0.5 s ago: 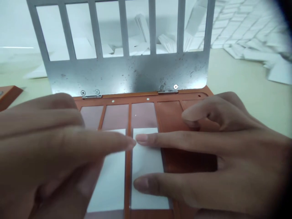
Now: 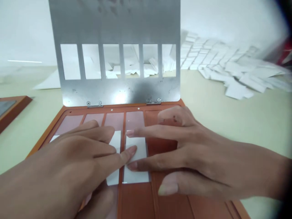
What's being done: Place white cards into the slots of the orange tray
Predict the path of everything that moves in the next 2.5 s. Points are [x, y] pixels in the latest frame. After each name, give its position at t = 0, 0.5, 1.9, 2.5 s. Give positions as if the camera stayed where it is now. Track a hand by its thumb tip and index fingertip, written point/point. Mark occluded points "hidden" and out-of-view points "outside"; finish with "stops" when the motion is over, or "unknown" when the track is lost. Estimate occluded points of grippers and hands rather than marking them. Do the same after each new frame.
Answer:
right hand: [159, 193]/[134, 167] [159, 180]/[138, 166] [159, 183]/[139, 165] [158, 181]/[138, 165]

